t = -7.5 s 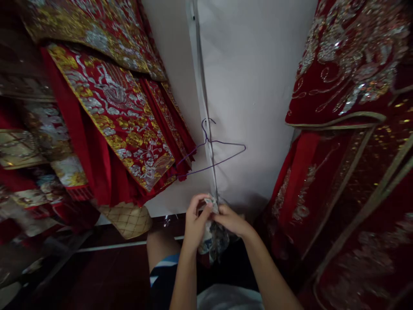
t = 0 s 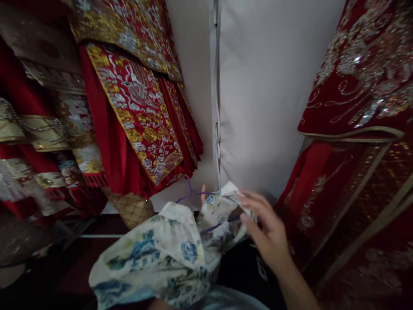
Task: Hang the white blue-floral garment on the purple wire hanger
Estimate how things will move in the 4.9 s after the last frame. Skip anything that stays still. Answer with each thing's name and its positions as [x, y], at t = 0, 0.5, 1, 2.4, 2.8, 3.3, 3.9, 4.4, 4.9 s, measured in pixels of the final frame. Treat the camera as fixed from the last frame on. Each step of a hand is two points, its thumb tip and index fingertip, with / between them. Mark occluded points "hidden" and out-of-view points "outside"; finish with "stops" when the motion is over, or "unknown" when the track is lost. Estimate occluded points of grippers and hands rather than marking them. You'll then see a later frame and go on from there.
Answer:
white blue-floral garment: [174, 254] [183, 243] [219, 191] [213, 195] [220, 191] [225, 195] [219, 198] [210, 194] [224, 190]
purple wire hanger: hidden hidden [234, 143] [219, 156] stops
right hand: [240, 220]/[236, 203] [258, 211]/[253, 209] [271, 163]/[272, 165] [223, 217]/[228, 226] [223, 204]/[225, 211] [224, 157]/[224, 162] [226, 162]/[227, 167] [220, 186]/[221, 191] [231, 192]/[232, 197]

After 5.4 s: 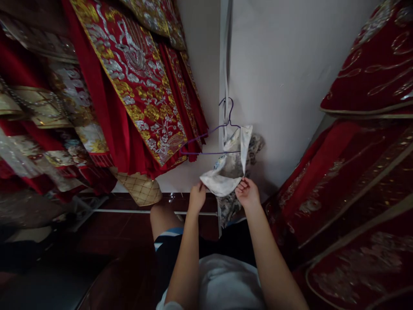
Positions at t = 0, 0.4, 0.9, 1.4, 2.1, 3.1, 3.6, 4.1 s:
white blue-floral garment: [231, 172] [221, 202] [219, 218] [223, 189] [214, 186] [230, 174] [237, 175] [234, 176]
left hand: [205, 183]/[206, 186] [212, 180]/[214, 185] [213, 183]/[217, 186] [199, 200]/[191, 201] [200, 153]/[195, 162] [209, 143]/[200, 148] [207, 130]/[202, 136] [194, 145]/[191, 149]
right hand: [243, 179]/[245, 182] [240, 183]/[240, 185] [213, 201]/[212, 198] [234, 158]/[234, 158] [238, 154]/[242, 161] [266, 146]/[267, 143] [282, 127]/[260, 137] [290, 141]/[278, 145]

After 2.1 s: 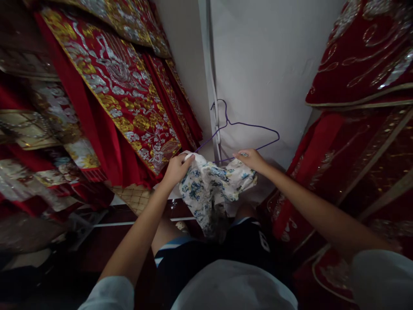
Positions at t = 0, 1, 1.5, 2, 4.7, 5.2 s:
white blue-floral garment: [212, 189] [226, 176] [234, 176] [230, 177] [209, 179] [208, 179]
left hand: [194, 158]/[190, 167] [202, 147]/[194, 153] [199, 134]/[195, 141] [187, 151]/[185, 155] [212, 206]/[212, 202] [206, 210]/[204, 202]
right hand: [233, 155]/[237, 161] [259, 144]/[260, 140] [271, 125]/[252, 136] [280, 137]/[270, 142] [220, 183]/[220, 187] [222, 182]/[223, 191]

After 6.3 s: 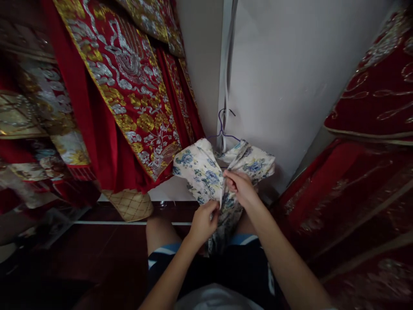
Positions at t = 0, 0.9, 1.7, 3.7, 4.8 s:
white blue-floral garment: [218, 183] [217, 188] [225, 196] [257, 247] [216, 207]
left hand: [216, 213]/[218, 216] [220, 230]/[223, 232] [225, 147]/[224, 153] unknown
right hand: [225, 172]/[225, 178] [222, 142]/[224, 148] [227, 157]/[230, 163] [266, 237]/[262, 230] [240, 168]/[239, 173]

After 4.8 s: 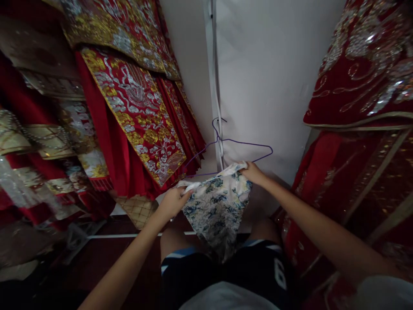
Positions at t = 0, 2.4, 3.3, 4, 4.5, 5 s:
white blue-floral garment: [218, 207] [227, 191] [175, 216] [204, 194] [215, 186] [218, 192]
left hand: [193, 191]/[184, 202] [183, 174]/[183, 169] unknown
right hand: [238, 169]/[238, 173] [276, 144]/[270, 149] [165, 307]/[126, 244] [215, 212]/[206, 203] [222, 205]/[213, 203] [226, 196]/[229, 197]

